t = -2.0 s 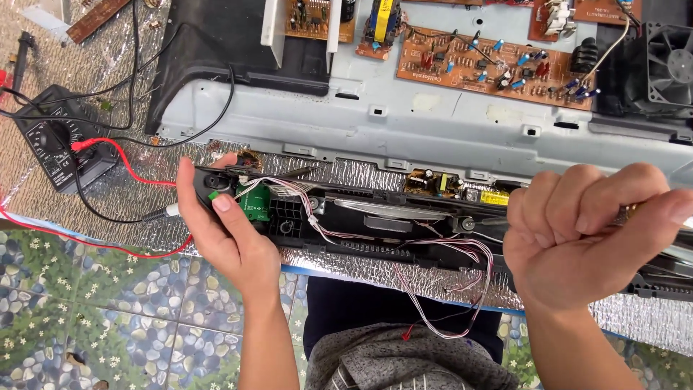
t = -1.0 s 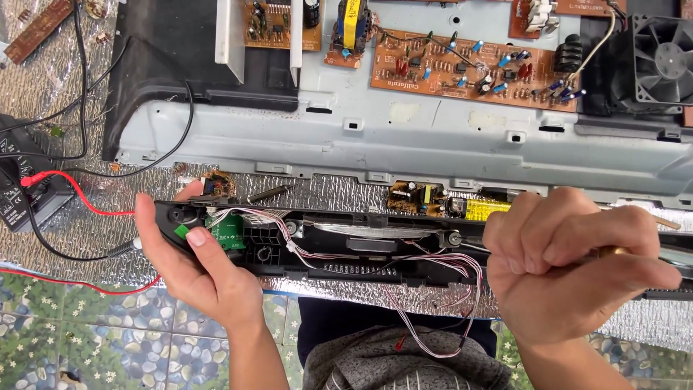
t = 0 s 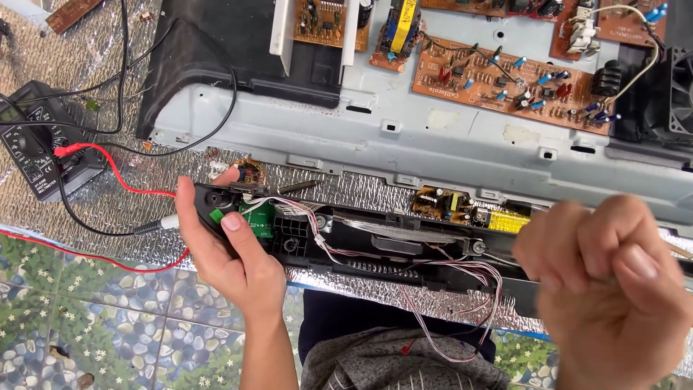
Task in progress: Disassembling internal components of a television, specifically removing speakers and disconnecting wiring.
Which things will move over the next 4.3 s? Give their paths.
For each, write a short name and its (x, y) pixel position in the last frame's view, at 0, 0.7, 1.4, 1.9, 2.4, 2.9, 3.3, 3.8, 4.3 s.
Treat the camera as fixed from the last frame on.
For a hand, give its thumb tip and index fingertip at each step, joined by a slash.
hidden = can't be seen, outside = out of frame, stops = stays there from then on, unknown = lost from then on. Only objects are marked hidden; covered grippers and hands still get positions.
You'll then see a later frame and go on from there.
screwdriver with brass end cap: (579, 274) (576, 278) (569, 278) (636, 309) (589, 297) (563, 249) (564, 241) (571, 258) (625, 303)
left hand: (230, 216)/(185, 180) (224, 215)/(180, 181) (213, 223)/(168, 188) (218, 222)/(163, 183) (220, 220)/(168, 184) (218, 219)/(166, 183) (220, 220)/(170, 182) (216, 220)/(164, 183) (214, 238)/(142, 219)
right hand: (622, 255)/(603, 268) (608, 254)/(618, 303) (563, 276)/(582, 308) outside/(683, 314) (646, 250)/(616, 324) (589, 194)/(597, 260) (610, 203)/(612, 259) (612, 209)/(596, 281) (691, 249)/(642, 309)

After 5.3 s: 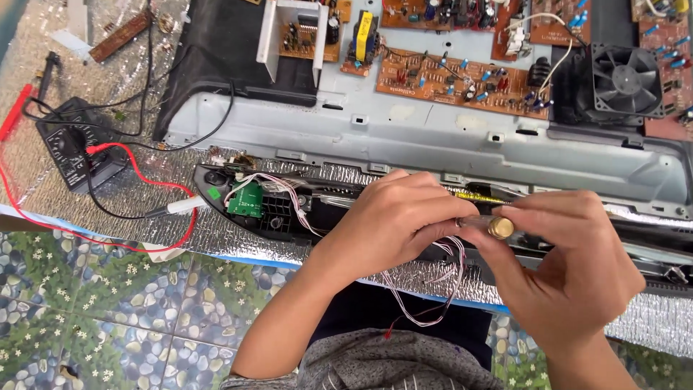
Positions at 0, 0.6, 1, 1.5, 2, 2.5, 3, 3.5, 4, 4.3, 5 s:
screwdriver with brass end cap: (489, 226) (489, 220) (483, 226) (485, 230) (500, 225) (481, 214) (499, 195) (471, 216) (461, 216) (470, 226) (483, 203)
left hand: (458, 232)/(470, 219) (469, 233)/(451, 214) (446, 227)/(442, 220) (460, 240)/(455, 231) (447, 223)/(436, 214) (450, 224)/(466, 205) (450, 222)/(466, 206) (441, 227)/(436, 216) (445, 229)/(442, 215) (449, 234)/(447, 226) (453, 226)/(471, 200)
right hand: (465, 224)/(518, 213) (461, 233)/(505, 216) (460, 248)/(457, 215) (467, 242)/(491, 223) (449, 215)/(465, 215) (456, 225)/(482, 203) (476, 205)/(501, 185) (460, 233)/(457, 206) (437, 225)/(473, 212) (451, 232)/(465, 210) (478, 209)/(461, 192)

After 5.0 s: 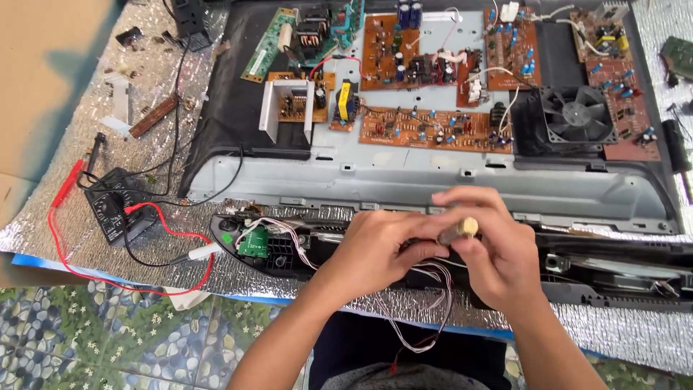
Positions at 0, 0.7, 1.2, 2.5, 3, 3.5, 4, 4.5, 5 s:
screwdriver with brass end cap: (458, 231) (459, 232) (457, 235) (459, 244) (453, 251) (456, 253) (461, 232) (470, 224) (455, 229)
left hand: (437, 253)/(449, 229) (437, 253)/(424, 246) (440, 260)/(434, 246) (427, 259)/(438, 251) (426, 260)/(426, 251) (437, 263)/(425, 253) (435, 262)/(428, 254) (439, 260)/(440, 246) (438, 259)/(447, 243)
right hand: (454, 236)/(439, 222) (455, 237)/(432, 234) (453, 238)/(444, 224) (431, 251)/(475, 236) (433, 266)/(448, 239) (436, 261)/(449, 243) (435, 242)/(481, 228) (452, 239)/(470, 220) (439, 239)/(449, 219)

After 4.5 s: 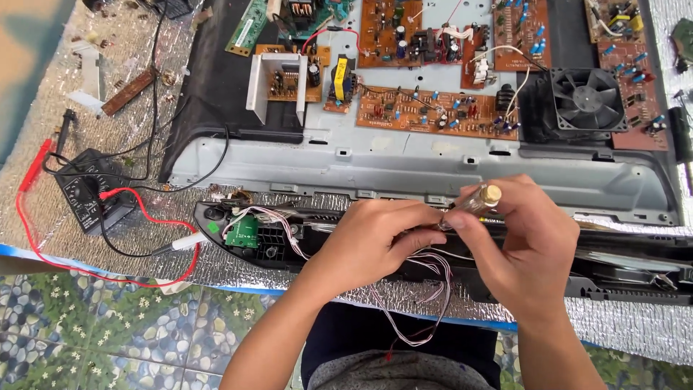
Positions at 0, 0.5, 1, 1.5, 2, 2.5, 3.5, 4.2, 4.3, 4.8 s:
screwdriver with brass end cap: (473, 204) (457, 208) (454, 216) (454, 241) (453, 229) (465, 242) (452, 231) (451, 215) (455, 216) (455, 228)
left hand: (439, 240)/(439, 226) (437, 240)/(447, 223) (440, 244)/(434, 226) (427, 248)/(419, 238) (440, 247)/(429, 232) (439, 250)/(429, 242) (431, 245)/(428, 243) (431, 246)/(434, 232) (432, 247)/(438, 234) (427, 251)/(427, 241)
right hand: (453, 219)/(473, 199) (439, 219)/(451, 198) (445, 233)/(441, 210) (443, 258)/(431, 238) (442, 233)/(452, 215) (431, 246)/(462, 234) (470, 236)/(446, 215) (437, 232)/(446, 184) (432, 228)/(462, 214) (442, 249)/(445, 196)

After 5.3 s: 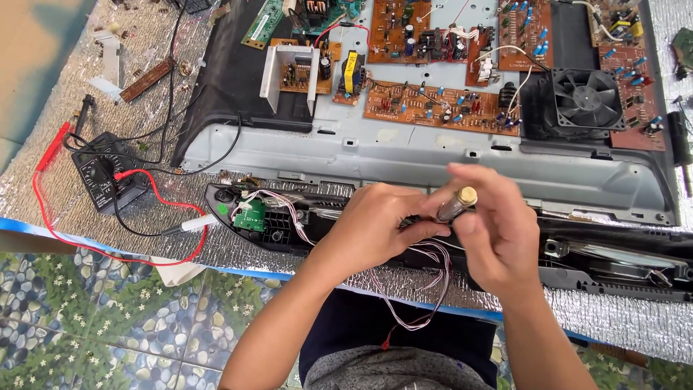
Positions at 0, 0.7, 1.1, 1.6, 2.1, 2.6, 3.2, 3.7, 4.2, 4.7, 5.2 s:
screwdriver with brass end cap: (456, 205) (473, 206) (574, 240) (520, 272) (522, 280) outside (664, 213) (590, 284) (616, 302) (583, 270) (322, 170)
small screw with washer: hidden hidden hidden (468, 262) (466, 277) hidden hidden hidden hidden hidden hidden
left hand: (440, 234)/(427, 221) (422, 231)/(436, 222) (429, 230)/(435, 221) (475, 276)/(476, 245) (459, 285)/(450, 261) (330, 242)/(321, 231) (326, 231)/(317, 219) unknown
right hand: (459, 213)/(455, 166) (493, 207)/(464, 182) (580, 230)/(551, 218) (480, 269)/(475, 265) (492, 281)/(481, 279) outside outside (570, 254)/(571, 258) (627, 258)/(615, 274) (605, 243)/(591, 259) (307, 180)/(313, 161)

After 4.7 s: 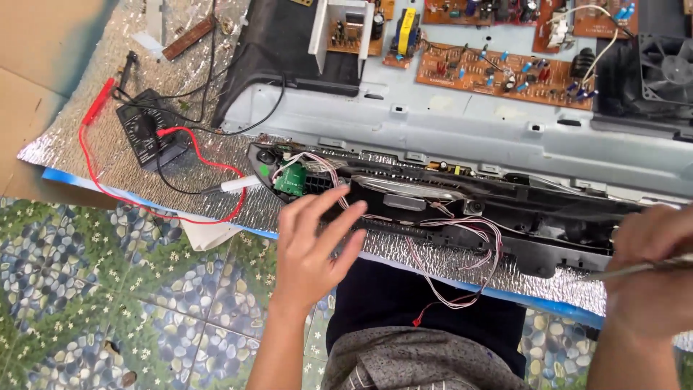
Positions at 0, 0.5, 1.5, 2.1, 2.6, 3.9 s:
screwdriver with brass end cap: (650, 268) (377, 136) (342, 135) (318, 132) (319, 143) (318, 143)
left hand: (362, 229)/(362, 206) (368, 225)/(354, 206) (375, 216)/(347, 195) (372, 215)/(346, 196) (369, 222)/(348, 200) (369, 221)/(346, 196)
right hand: (682, 240)/(660, 257) (359, 147)/(370, 126) (321, 146)/(336, 127) (297, 134)/(287, 127) (310, 89)/(312, 160) (305, 105)/(328, 156)

